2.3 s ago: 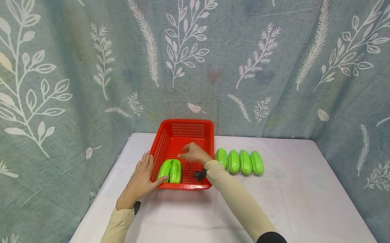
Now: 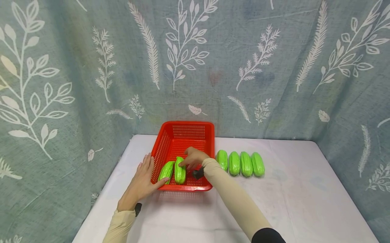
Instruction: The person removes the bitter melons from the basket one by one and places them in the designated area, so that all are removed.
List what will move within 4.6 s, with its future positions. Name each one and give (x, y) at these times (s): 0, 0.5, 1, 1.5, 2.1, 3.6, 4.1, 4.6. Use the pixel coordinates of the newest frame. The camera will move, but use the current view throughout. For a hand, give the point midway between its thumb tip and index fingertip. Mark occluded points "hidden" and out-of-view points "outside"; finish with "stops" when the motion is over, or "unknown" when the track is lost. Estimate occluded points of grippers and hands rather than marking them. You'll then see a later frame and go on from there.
green bitter melon: (180, 171) (181, 166) (183, 162) (187, 157) (191, 153) (214, 145) (226, 144) (237, 144)
right hand: (175, 160) (175, 159) (178, 155) (181, 149) (186, 144) (211, 138) (223, 138) (234, 138)

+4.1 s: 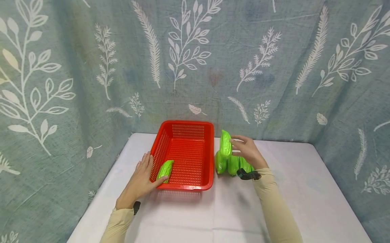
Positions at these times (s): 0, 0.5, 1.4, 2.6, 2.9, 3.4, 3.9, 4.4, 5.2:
green bitter melon: (225, 144) (237, 144) (258, 147) (270, 163) (269, 164) stops
right hand: (223, 138) (234, 138) (255, 141) (266, 155) (265, 158) (263, 158) (262, 159) (264, 158) (263, 147)

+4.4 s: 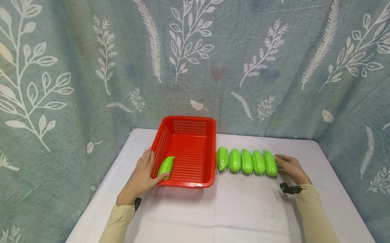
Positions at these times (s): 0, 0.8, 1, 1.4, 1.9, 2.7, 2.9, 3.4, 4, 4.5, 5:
right hand: (267, 156) (266, 144) (259, 141) (240, 135) (212, 133) (181, 138) (177, 140) (170, 147) (167, 154) (165, 161) (162, 164)

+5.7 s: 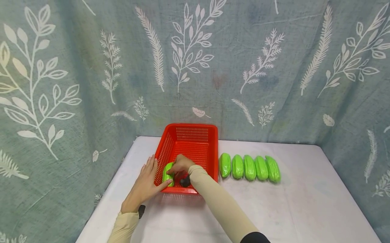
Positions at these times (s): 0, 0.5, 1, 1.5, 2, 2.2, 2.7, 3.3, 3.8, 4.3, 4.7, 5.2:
green bitter melon: (168, 174) (169, 170) (175, 163) (182, 158) (194, 154) (200, 153) (214, 150) (234, 149) (248, 149) (261, 149) (268, 150) (279, 153)
right hand: (162, 174) (163, 167) (169, 157) (177, 152) (188, 148) (195, 147) (210, 144) (231, 143) (245, 143) (258, 143) (265, 144) (275, 147)

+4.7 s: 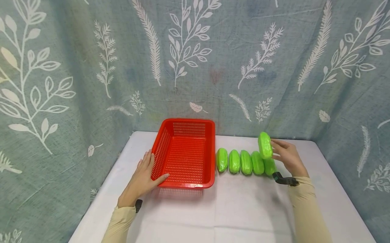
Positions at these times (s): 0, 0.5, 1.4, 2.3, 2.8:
green bitter melon: (265, 146) (275, 149) (281, 159) (280, 164) (280, 164)
right hand: (262, 140) (272, 143) (278, 154) (277, 158) (277, 158)

